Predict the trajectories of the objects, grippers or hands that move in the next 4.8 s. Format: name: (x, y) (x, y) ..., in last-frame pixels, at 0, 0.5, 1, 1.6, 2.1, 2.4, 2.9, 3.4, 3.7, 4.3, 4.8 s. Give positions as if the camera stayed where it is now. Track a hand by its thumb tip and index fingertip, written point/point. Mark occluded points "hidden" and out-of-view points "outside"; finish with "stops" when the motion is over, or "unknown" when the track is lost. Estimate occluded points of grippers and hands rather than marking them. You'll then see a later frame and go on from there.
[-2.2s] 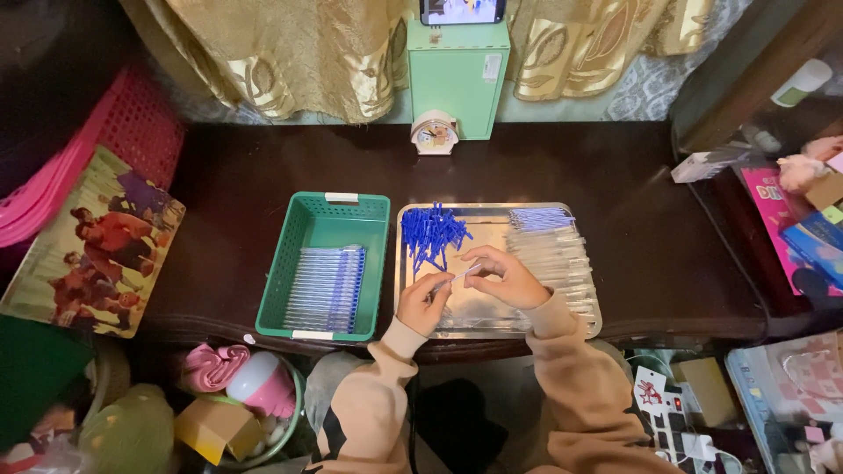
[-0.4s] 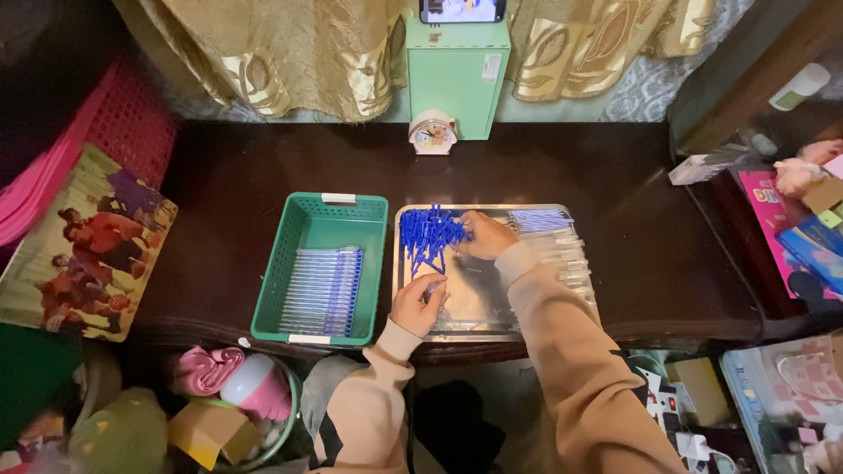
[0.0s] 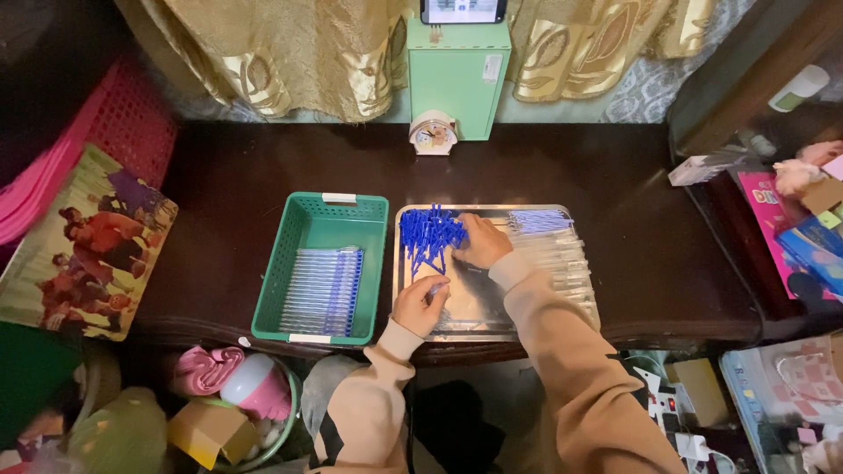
blue plastic pen clicker: (460, 234) (472, 237) (465, 251) (462, 278) (462, 278) (463, 277) (462, 278) (457, 283) (454, 286) (449, 286) (461, 277)
right hand: (453, 258)/(458, 221) (462, 254)/(468, 228) (458, 266)/(463, 234) (464, 279)/(465, 265) (462, 281)/(464, 267) (466, 279)/(469, 265) (465, 279)/(467, 267) (457, 285)/(456, 272) (453, 288)/(450, 274) (457, 282)/(449, 272) (474, 272)/(466, 264)

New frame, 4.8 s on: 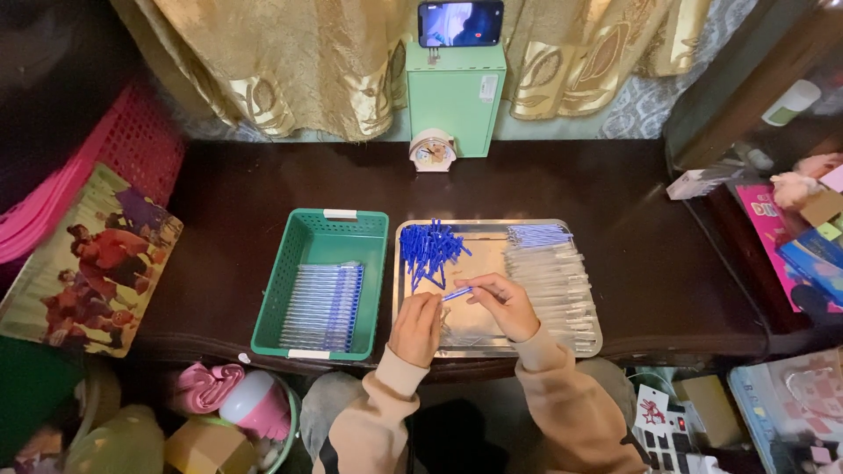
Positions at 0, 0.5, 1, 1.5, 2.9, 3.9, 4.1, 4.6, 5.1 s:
clear pen barrel: (443, 299) (360, 270) (331, 263) (333, 266) (334, 266) hidden hidden hidden (331, 265)
blue plastic pen clicker: (460, 292) (381, 267) (352, 263) (352, 266) (352, 266) hidden hidden hidden (352, 264)
left hand: (439, 305)/(441, 298) (351, 280)/(361, 271) (326, 268)/(327, 267) (328, 268)/(329, 271) (328, 272)/(331, 271) (349, 257)/(346, 258) (350, 257)/(344, 260) (352, 260)/(343, 265) (337, 245)/(334, 242)
right hand: (473, 288)/(464, 280) (473, 304)/(466, 285) (470, 302)/(464, 288) (467, 304)/(461, 289) (464, 304)/(458, 290) (467, 302)/(461, 289) (467, 303)/(461, 288) (469, 301)/(463, 288) (476, 296)/(470, 283)

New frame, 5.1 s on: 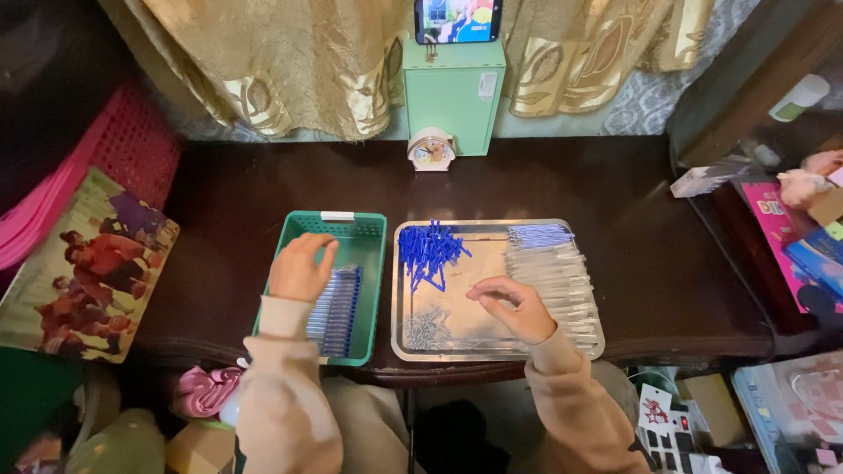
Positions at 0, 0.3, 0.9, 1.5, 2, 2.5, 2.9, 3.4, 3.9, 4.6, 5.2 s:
clear pen barrel: hidden hidden hidden hidden hidden hidden (494, 238) (440, 290) (436, 305) stops
left hand: (336, 247)/(333, 244) (473, 292)/(469, 291) (543, 320)/(535, 304) (544, 313)/(535, 306) (543, 313)/(535, 300) (546, 309)/(534, 299) (481, 254)/(485, 243) (450, 294)/(453, 276) (449, 302)/(451, 296) stops
right hand: (478, 299)/(472, 286) (493, 289)/(489, 280) (527, 277)/(522, 271) (523, 277)/(518, 271) (522, 278)/(516, 272) (523, 278)/(519, 273) (493, 308)/(498, 319) (451, 347)/(443, 325) (448, 349)/(450, 334) (456, 346)/(456, 338) (463, 344)/(459, 336)

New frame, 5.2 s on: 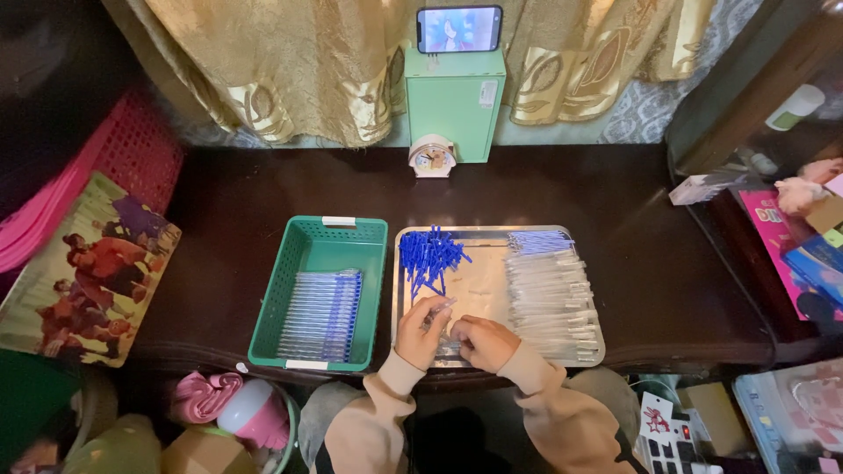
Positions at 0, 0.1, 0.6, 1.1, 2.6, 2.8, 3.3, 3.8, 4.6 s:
left hand: (450, 310)/(451, 302) (450, 310)/(452, 302) (453, 313)/(455, 307) (453, 315)/(455, 308) (447, 312)/(455, 299) (455, 315)/(461, 305) (461, 320)/(465, 313) stops
right hand: (464, 351)/(460, 343) (464, 349)/(461, 343) (469, 351)/(464, 341) (473, 352)/(466, 345) (465, 321)/(456, 318) (473, 310)/(469, 299) (464, 316)/(460, 313) (466, 317)/(467, 305) (548, 239)/(545, 237)

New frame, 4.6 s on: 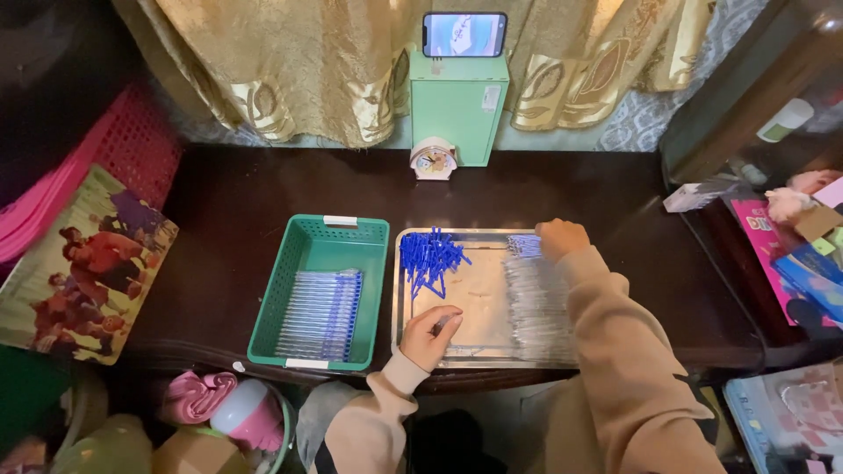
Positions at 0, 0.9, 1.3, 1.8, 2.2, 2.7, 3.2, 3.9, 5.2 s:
thin blue ink refill: hidden hidden (537, 235) (516, 277) (498, 301) (489, 306) (474, 308) (442, 320) hidden
right hand: (545, 243)/(542, 241) (551, 243)/(539, 238) (552, 236)/(545, 238) (498, 291)/(492, 283) (479, 316)/(475, 311) (478, 317)/(471, 312) (476, 317)/(465, 293) (482, 297)/(474, 283) (446, 240)/(452, 239)

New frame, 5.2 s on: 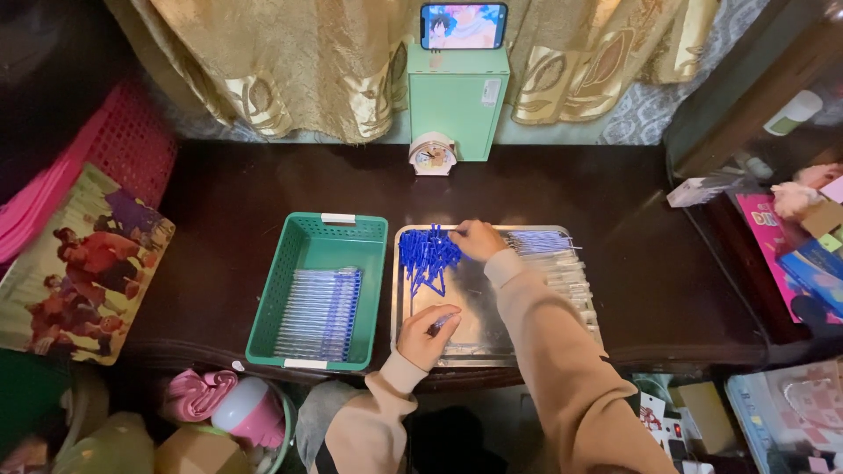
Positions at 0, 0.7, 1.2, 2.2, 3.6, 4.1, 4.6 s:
clear pen barrel: (441, 321) (441, 321) (439, 320) (442, 320) (442, 323) (441, 314) (389, 301)
blue plastic pen clicker: (452, 233) (453, 229) (468, 242) (467, 304) (450, 316) (459, 308) (411, 300)
left hand: (459, 318)/(461, 312) (459, 320)/(462, 313) (455, 316)/(457, 310) (453, 317)/(458, 311) (458, 320)/(454, 312) (452, 314)/(448, 304) (382, 308)/(394, 299)
right hand: (447, 236)/(453, 234) (446, 231)/(447, 231) (464, 228)/(462, 227) (477, 301)/(474, 293) (460, 315)/(454, 307) (475, 304)/(467, 297) (468, 316)/(462, 305)

